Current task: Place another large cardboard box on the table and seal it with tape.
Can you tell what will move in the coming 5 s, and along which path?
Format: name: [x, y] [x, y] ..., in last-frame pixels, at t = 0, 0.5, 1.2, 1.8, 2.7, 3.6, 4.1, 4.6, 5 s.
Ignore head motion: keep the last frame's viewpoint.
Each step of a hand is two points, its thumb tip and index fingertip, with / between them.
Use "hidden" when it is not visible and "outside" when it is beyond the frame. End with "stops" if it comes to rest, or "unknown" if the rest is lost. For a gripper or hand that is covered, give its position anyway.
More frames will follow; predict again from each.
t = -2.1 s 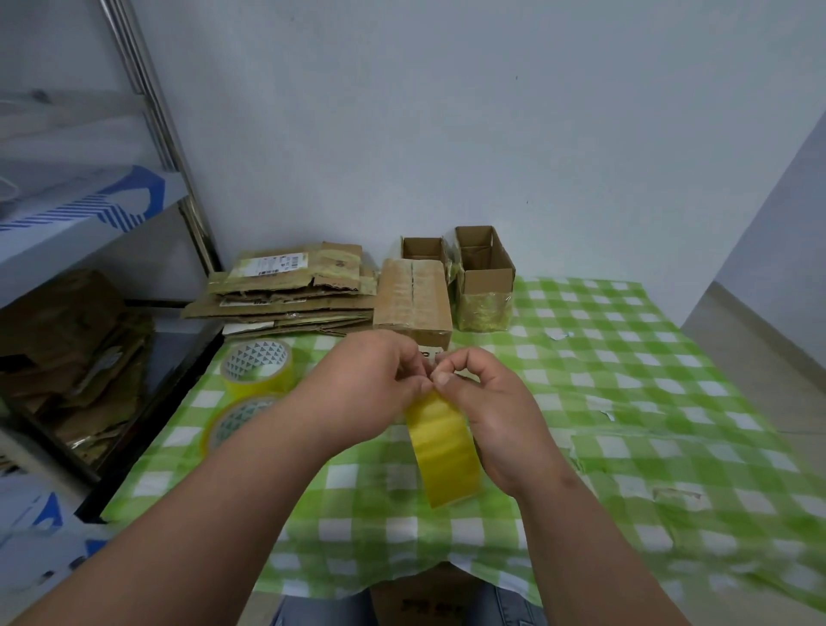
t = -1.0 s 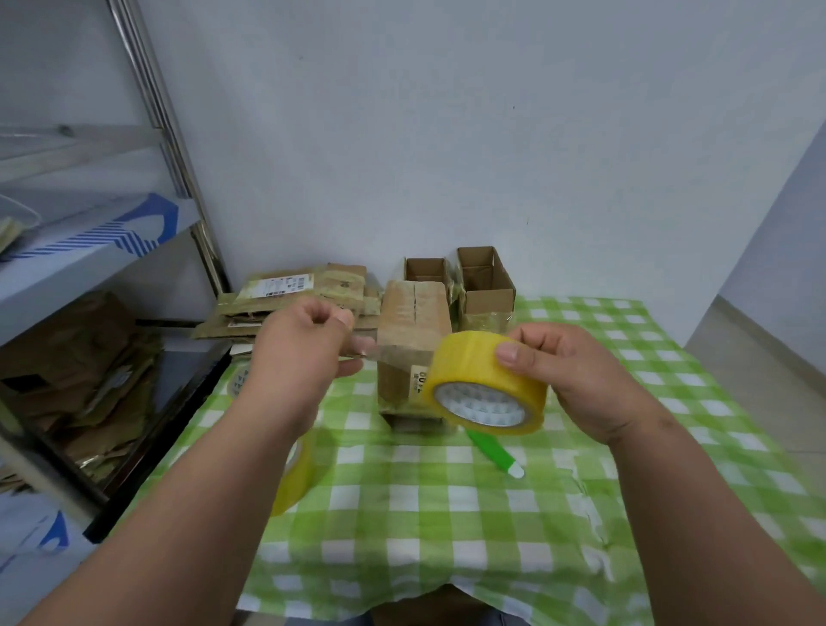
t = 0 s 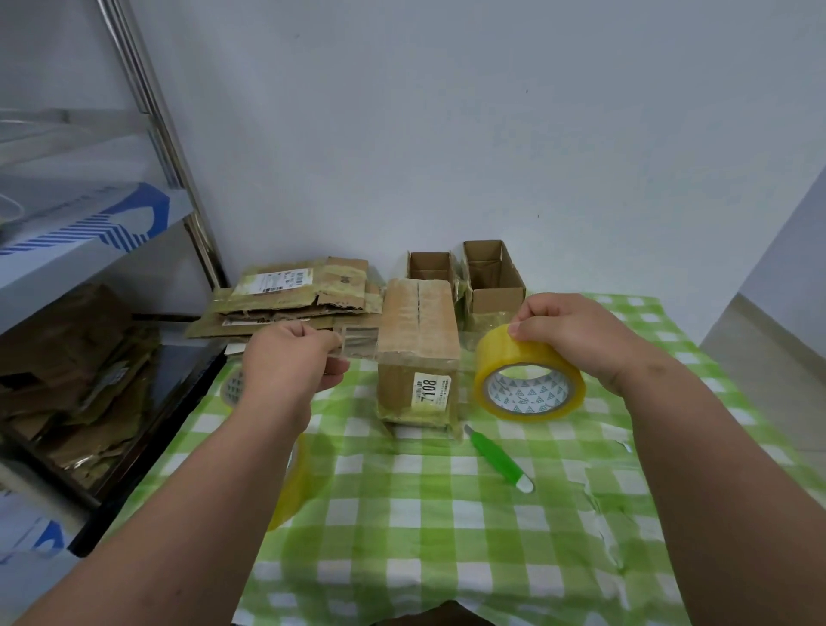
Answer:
yellow packing tape roll: [528, 374] [492, 412] [489, 417] [472, 420] [466, 420] [469, 412] [463, 417] [451, 419] [445, 418]
closed cardboard box with labels: [418, 354] [407, 359] [412, 359] [393, 363] [397, 362] [397, 355] [396, 358] [391, 360] [385, 359]
left hand: [334, 339]/[326, 345] [358, 383]/[352, 390] [369, 376]/[384, 378] [351, 377]/[359, 383] [368, 391]/[384, 343] [376, 374]/[384, 328] [368, 380]/[386, 336] [377, 391]/[374, 345] [380, 397]/[367, 350]
right hand: [506, 326]/[515, 338] [465, 370]/[473, 374] [462, 389]/[464, 376] [435, 393]/[434, 390] [447, 412]/[443, 389] [448, 394]/[452, 378] [430, 396]/[452, 390] [413, 398]/[445, 392] [403, 397]/[438, 394]

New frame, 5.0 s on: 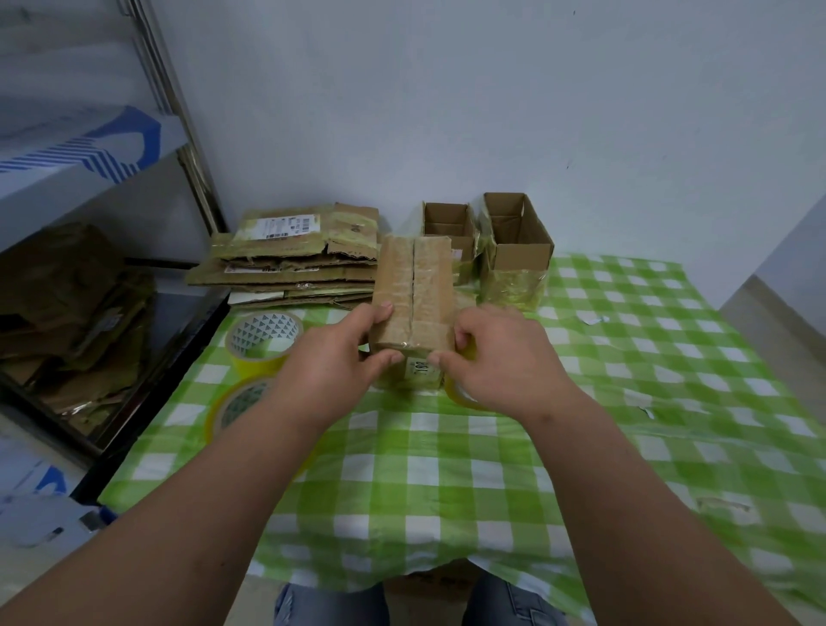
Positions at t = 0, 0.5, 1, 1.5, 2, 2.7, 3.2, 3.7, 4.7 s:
yellow packing tape roll: [471, 377] [484, 371] [456, 407] [422, 409] [439, 425] [422, 418] [422, 419] stops
closed cardboard box with labels: [413, 311] [413, 315] [462, 312] [466, 322] [476, 323] [469, 326] [476, 322] stops
green utility knife: [544, 427] [544, 427] [544, 427] [544, 427] [544, 427] [544, 427] [528, 414] [516, 405] [428, 349]
left hand: [399, 353]/[386, 303] [378, 350]/[385, 300] [427, 310]/[406, 268] [416, 337]/[397, 271] [426, 323]/[412, 262] [410, 319]/[397, 266] [405, 346]/[391, 350] [406, 348]/[402, 365] [414, 357]/[408, 365]
right hand: [426, 354]/[464, 351] [461, 364]/[462, 318] [452, 391]/[447, 342] [430, 406]/[427, 369] [447, 405]/[429, 397] [423, 428]/[435, 370] [446, 416]/[443, 373] [522, 408]/[522, 397] [423, 336]/[414, 337]

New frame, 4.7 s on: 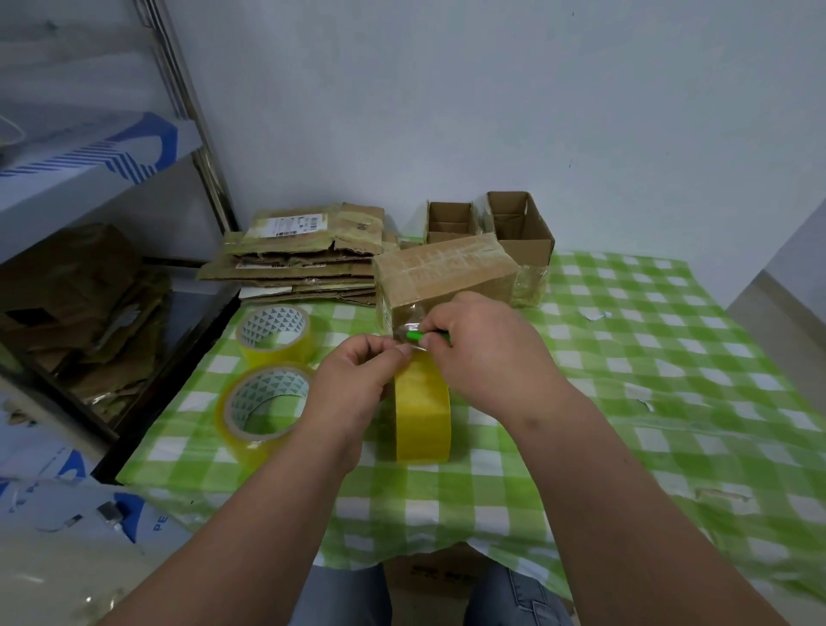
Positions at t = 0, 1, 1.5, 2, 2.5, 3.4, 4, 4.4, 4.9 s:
yellow packing tape roll: [422, 410] [421, 409] [417, 415] [418, 413] [416, 410] [498, 360] [502, 362] [491, 366] [484, 375]
green utility knife: [426, 337] [434, 333] [487, 373] hidden hidden [481, 415] stops
left hand: [414, 345]/[407, 353] [411, 350]/[403, 354] [414, 357]/[408, 359] [415, 356]/[409, 358] [414, 337]/[372, 301] [401, 311]/[419, 262] [392, 304]/[384, 302] [381, 298]/[378, 294] [404, 264]/[380, 273]
right hand: [422, 324]/[414, 326] [445, 320]/[440, 334] [493, 373]/[483, 369] [429, 342]/[422, 354] [427, 342]/[428, 352] [522, 310]/[524, 311] [510, 308]/[514, 316] [502, 311]/[504, 319] [495, 317]/[500, 324]

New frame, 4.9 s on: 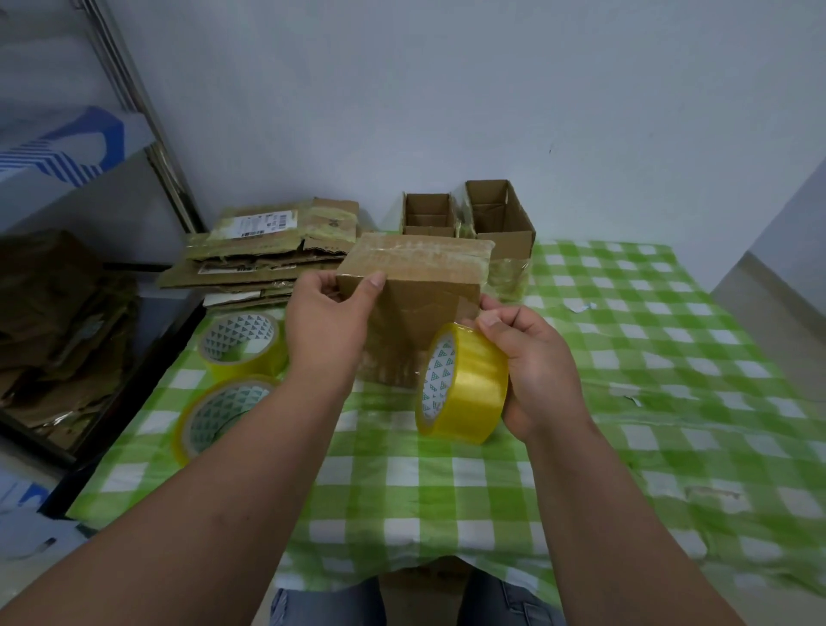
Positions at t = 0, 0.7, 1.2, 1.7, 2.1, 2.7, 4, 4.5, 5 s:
yellow packing tape roll: [462, 383] [490, 425] [485, 447] [517, 441] [509, 447] [496, 395] [590, 334] [577, 349] [526, 378]
closed cardboard box with labels: [413, 305] [394, 337] [397, 337] [417, 353] stops
left hand: [373, 266]/[348, 276] [331, 248]/[331, 267] [364, 280]/[375, 261] [467, 288]/[458, 307] [499, 349]/[485, 354] [426, 298]/[410, 325] [306, 307]/[296, 323] [317, 332]/[310, 345] [354, 350]/[347, 373]
right hand: [473, 320]/[477, 329] [494, 344]/[499, 352] [476, 358]/[483, 364] [507, 349]/[504, 354] [492, 344]/[495, 353] [580, 428]/[519, 404] [557, 258]/[566, 290] [536, 280]/[549, 309] [482, 319]/[529, 340]

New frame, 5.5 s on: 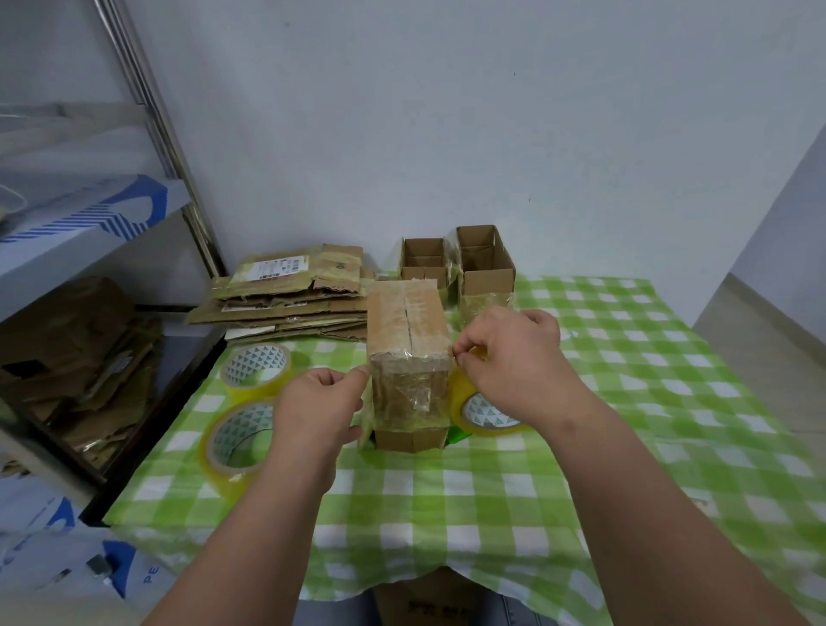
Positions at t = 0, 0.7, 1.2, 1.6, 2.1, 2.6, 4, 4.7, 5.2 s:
yellow packing tape roll: [490, 398] [477, 404] [485, 406] [487, 413] [482, 410] [479, 413] [474, 410] [461, 402] [485, 406]
left hand: [364, 364]/[358, 388] [370, 377]/[382, 374] [385, 365]/[388, 372] [384, 370]/[395, 359] [386, 371]/[375, 306] [385, 360]/[398, 319] [395, 358]/[391, 329] [420, 378]/[389, 328] [428, 395]/[384, 324]
right hand: [462, 345]/[450, 355] [473, 360]/[450, 361] [468, 356]/[457, 361] [474, 358]/[468, 355] [460, 361]/[462, 357] [453, 355]/[465, 361] [430, 357]/[442, 338] [426, 361]/[443, 336] [448, 354]/[455, 315]

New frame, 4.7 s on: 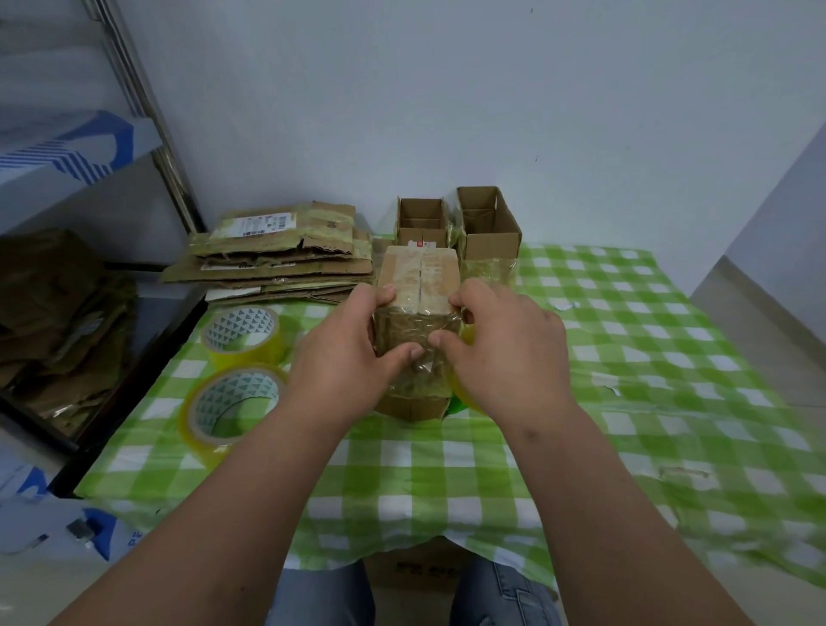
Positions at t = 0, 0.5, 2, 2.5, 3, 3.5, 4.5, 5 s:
yellow packing tape roll: [467, 372] [494, 376] [405, 405] [412, 422] stops
closed cardboard box with labels: [418, 330] [421, 329] [421, 305] [431, 312] stops
green utility knife: [457, 405] [457, 405] [457, 405] [457, 405] [466, 399] [495, 370] [425, 346] [418, 341]
left hand: [423, 345]/[390, 290] [431, 364]/[384, 286] [395, 303]/[370, 246] [386, 330]/[349, 273] [377, 352]/[375, 367] [386, 361]/[382, 364] stops
right hand: [430, 327]/[450, 300] [456, 320]/[464, 278] [421, 409]/[402, 376] [428, 424]/[409, 404] [485, 400]/[464, 360] [497, 377]/[494, 373] [421, 337]/[414, 333] [413, 335]/[405, 327]

